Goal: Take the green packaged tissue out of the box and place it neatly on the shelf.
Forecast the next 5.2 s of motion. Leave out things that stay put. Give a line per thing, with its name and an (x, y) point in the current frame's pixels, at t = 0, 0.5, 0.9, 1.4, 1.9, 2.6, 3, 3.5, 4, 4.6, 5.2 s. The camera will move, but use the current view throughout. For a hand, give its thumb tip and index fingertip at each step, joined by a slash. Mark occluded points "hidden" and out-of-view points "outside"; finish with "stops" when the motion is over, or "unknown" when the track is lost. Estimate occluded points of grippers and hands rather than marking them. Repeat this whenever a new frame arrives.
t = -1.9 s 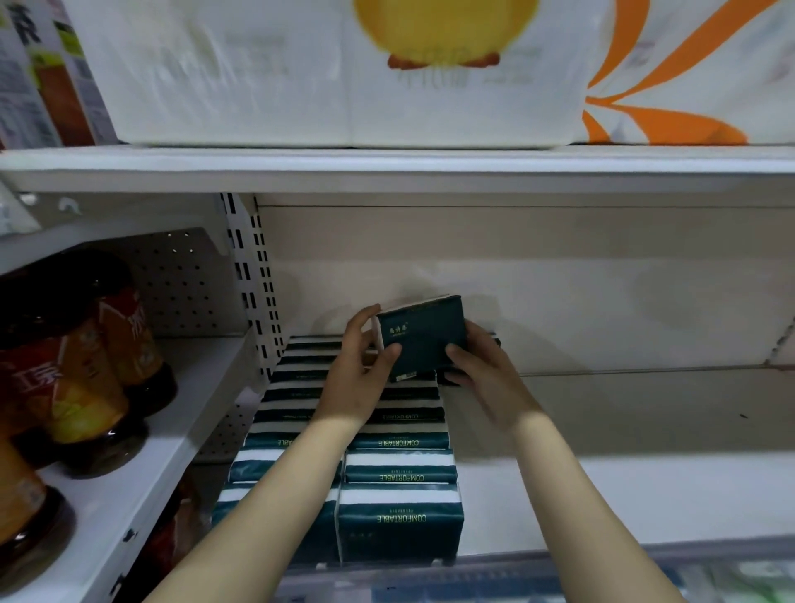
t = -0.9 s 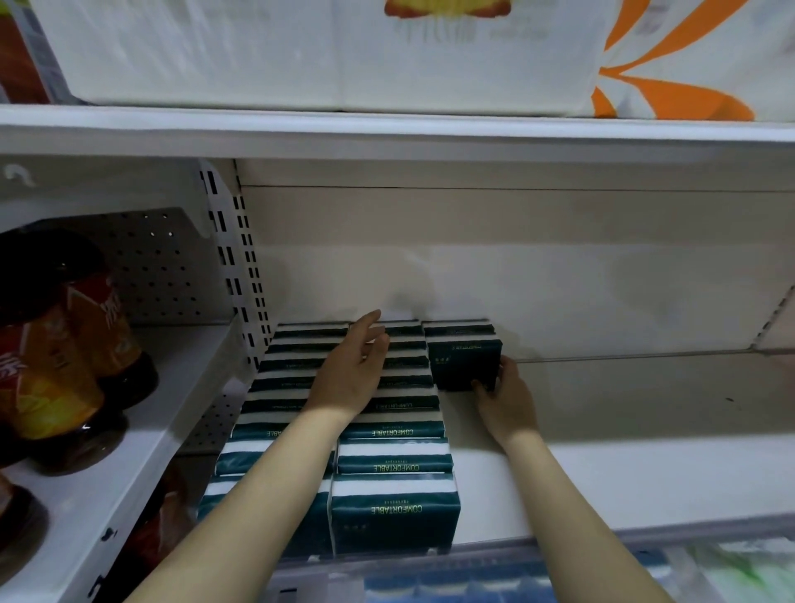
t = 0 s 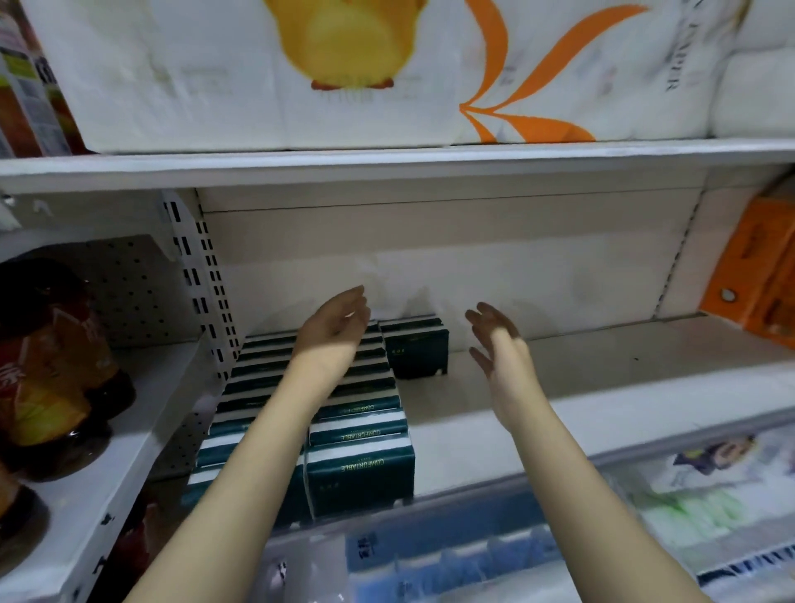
left hand: (364, 308)/(366, 285) (503, 458)/(496, 415) outside/(520, 589) outside outside outside outside outside outside outside outside
right hand: (481, 320)/(476, 306) (658, 438)/(614, 406) (666, 602)/(622, 567) outside outside outside outside outside outside outside outside

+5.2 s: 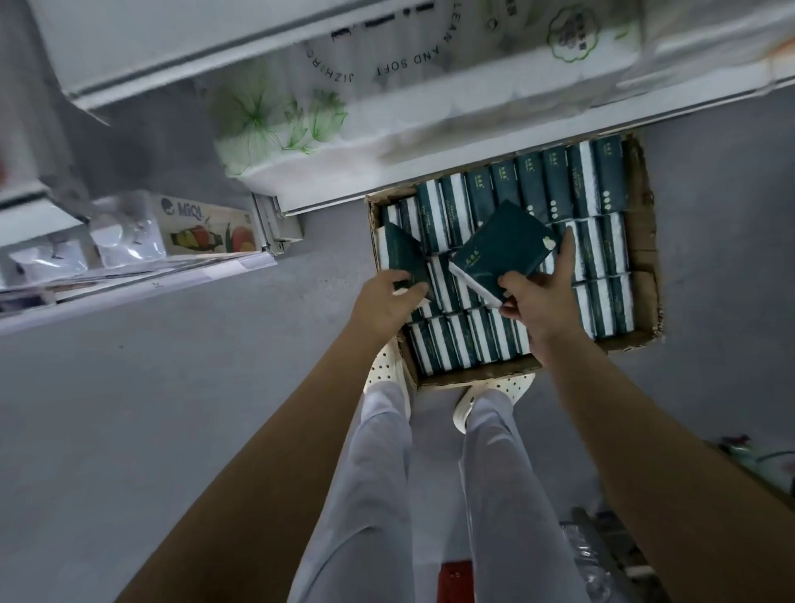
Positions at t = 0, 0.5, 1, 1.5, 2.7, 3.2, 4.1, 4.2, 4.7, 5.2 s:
left hand: (425, 281)/(408, 270) (503, 369)/(436, 177) unknown
right hand: (504, 278)/(561, 230) outside unknown

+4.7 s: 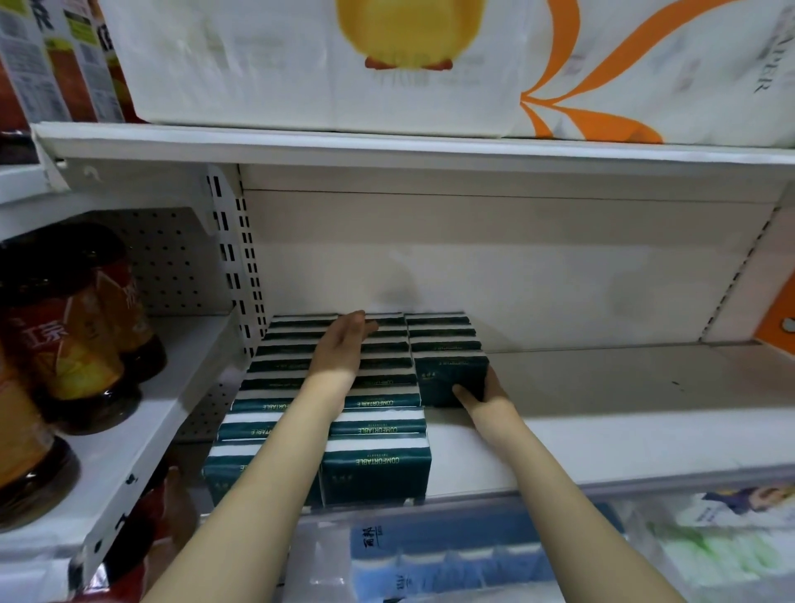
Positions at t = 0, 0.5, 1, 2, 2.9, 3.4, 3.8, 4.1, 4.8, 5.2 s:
left hand: (359, 312)/(364, 312) (384, 308)/(391, 300) (453, 341)/(453, 316) outside/(506, 598) outside outside outside outside outside outside
right hand: (455, 387)/(474, 359) (477, 344)/(506, 327) (552, 354)/(549, 324) outside/(574, 581) outside outside outside outside outside outside

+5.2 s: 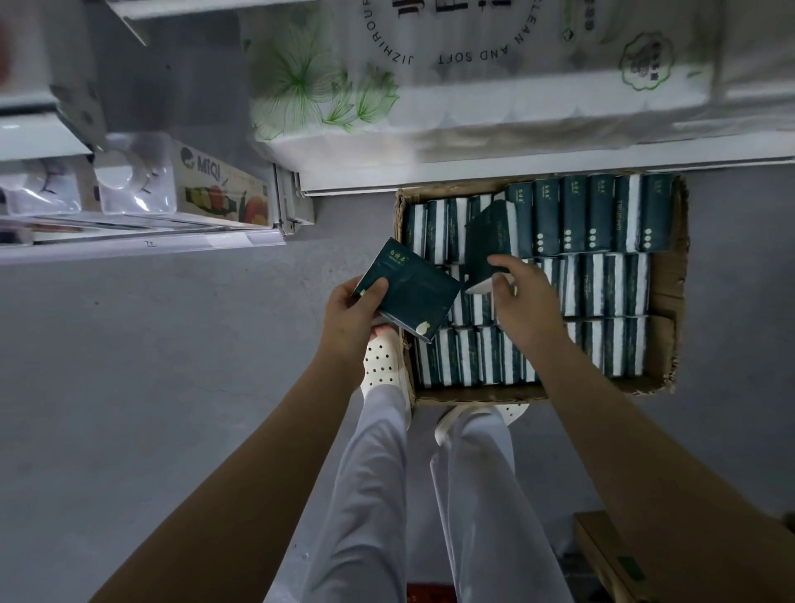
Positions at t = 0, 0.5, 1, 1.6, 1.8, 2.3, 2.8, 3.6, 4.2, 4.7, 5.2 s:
green tissue pack: (407, 290) (502, 285) hidden hidden hidden hidden hidden hidden hidden hidden hidden
green tissue pack: (492, 245) outside hidden hidden hidden hidden hidden hidden hidden hidden hidden
left hand: (382, 283)/(373, 281) (404, 292)/(370, 306) unknown
right hand: (496, 271)/(486, 256) outside unknown

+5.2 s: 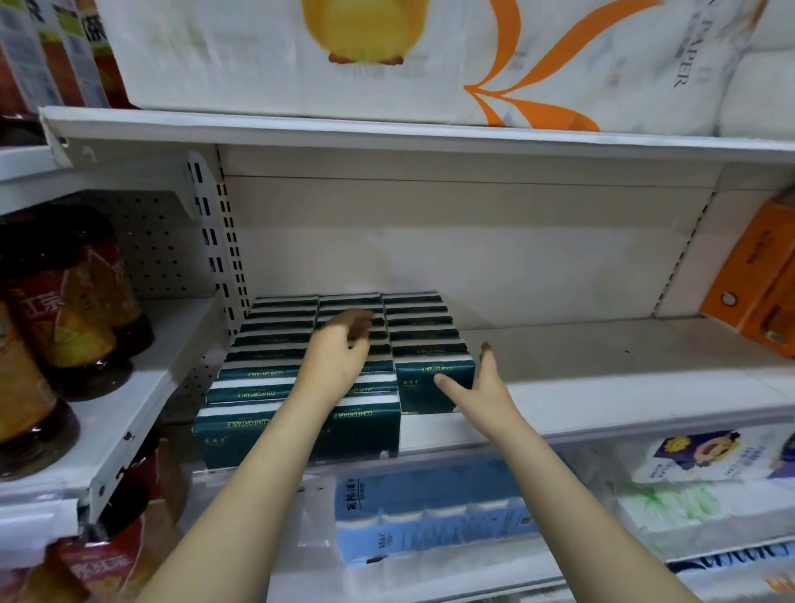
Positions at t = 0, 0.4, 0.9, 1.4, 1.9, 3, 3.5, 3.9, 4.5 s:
left hand: (361, 339)/(372, 314) (392, 329)/(395, 301) (479, 426)/(472, 379) outside/(506, 583) outside outside outside outside outside
right hand: (434, 373)/(484, 341) (489, 316)/(490, 293) (567, 401)/(550, 374) outside/(562, 575) outside outside outside outside outside

